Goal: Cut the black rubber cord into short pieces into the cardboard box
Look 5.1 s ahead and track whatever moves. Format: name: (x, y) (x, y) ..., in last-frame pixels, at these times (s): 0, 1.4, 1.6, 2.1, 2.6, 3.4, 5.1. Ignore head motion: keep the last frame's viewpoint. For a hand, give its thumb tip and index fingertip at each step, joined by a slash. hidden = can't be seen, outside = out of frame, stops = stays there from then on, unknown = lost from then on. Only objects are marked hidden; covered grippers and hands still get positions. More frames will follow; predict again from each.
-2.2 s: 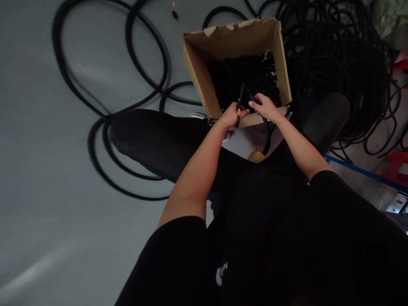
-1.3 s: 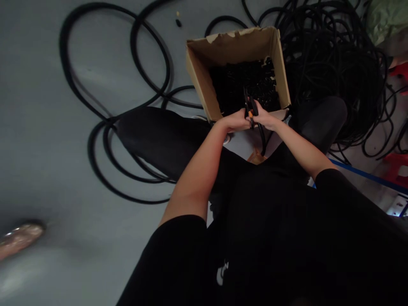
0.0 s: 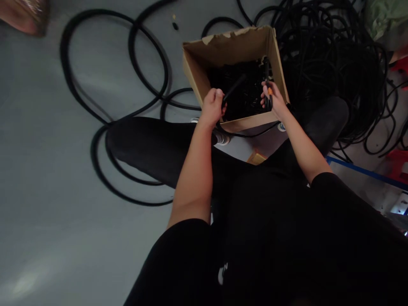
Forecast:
black scissors with orange-accented handles: (268, 85) (255, 107) (254, 111) (253, 111) (255, 109) (254, 111) (254, 114)
long black rubber cord: (224, 99) (230, 106) (231, 106) (232, 111) (233, 110) (236, 108) (241, 117)
left hand: (226, 84)/(226, 97) (241, 100)/(233, 106) (237, 100)/(231, 108) (236, 106)/(231, 116) (241, 103)/(234, 114) (247, 108)/(240, 107) (244, 115)/(239, 120)
right hand: (258, 82)/(258, 85) (241, 109)/(252, 111) (239, 113)/(250, 114) (243, 114)/(254, 115) (242, 113)/(255, 113) (238, 115)/(252, 115) (244, 121)/(253, 117)

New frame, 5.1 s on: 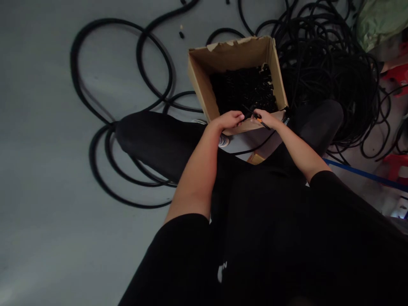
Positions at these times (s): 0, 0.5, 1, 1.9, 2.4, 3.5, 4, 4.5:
long black rubber cord: (241, 118) (236, 110) (237, 111) (239, 115) (237, 110) (241, 117) stops
left hand: (244, 116)/(239, 121) (243, 112)/(240, 111) (247, 112)/(241, 110) (247, 114)/(240, 117) (245, 112)/(241, 108) (246, 120)/(241, 116) (245, 120)/(242, 121) (245, 118)/(241, 120)

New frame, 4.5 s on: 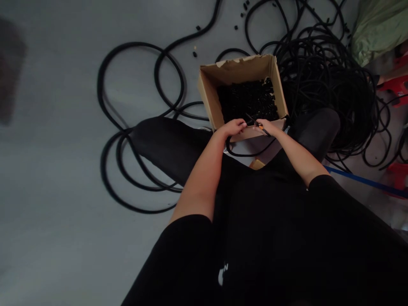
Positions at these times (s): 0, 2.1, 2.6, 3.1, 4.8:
long black rubber cord: (244, 125) (242, 121) (240, 117) (243, 121) (242, 121)
left hand: (248, 126)/(244, 128) (248, 119)/(244, 124) (244, 117)/(242, 119) (250, 121)/(246, 123) (242, 119)/(244, 123)

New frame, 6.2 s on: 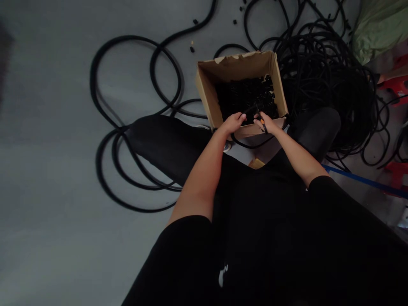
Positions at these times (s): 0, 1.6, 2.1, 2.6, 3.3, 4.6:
left hand: (247, 114)/(246, 123) (243, 118)/(245, 119) (242, 118)/(243, 120) (241, 118)/(242, 119) (239, 115)/(240, 116) (245, 120)/(247, 125)
right hand: (247, 119)/(253, 120) (247, 123)/(257, 122) (247, 125)/(255, 124) (250, 128)/(256, 125) (250, 125)/(257, 123) unknown

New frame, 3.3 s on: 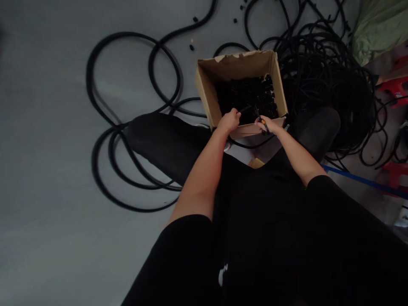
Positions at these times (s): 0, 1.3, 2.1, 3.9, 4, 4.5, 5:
long black rubber cord: (240, 113) (244, 120) (244, 122) (245, 120) (245, 120) (243, 114) (243, 114)
left hand: (239, 114)/(240, 115) (245, 120)/(247, 124) (246, 122)/(245, 128) (249, 120)/(247, 125) (250, 119)/(247, 126) (251, 114)/(249, 113) (248, 111)/(248, 117)

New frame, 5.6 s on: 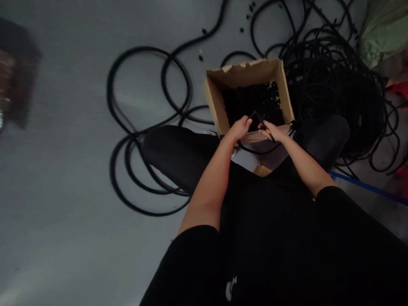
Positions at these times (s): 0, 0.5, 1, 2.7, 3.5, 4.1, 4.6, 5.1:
long black rubber cord: (248, 121) (250, 126) (251, 125) (251, 129) (247, 122) (249, 125) (248, 123) (250, 127)
left hand: (251, 120)/(252, 123) (257, 127)/(255, 129) (256, 127)/(255, 130) (260, 127)/(252, 133) (253, 123)/(252, 123) (254, 129)/(253, 130) (254, 126)/(250, 124) (254, 129)/(252, 128)

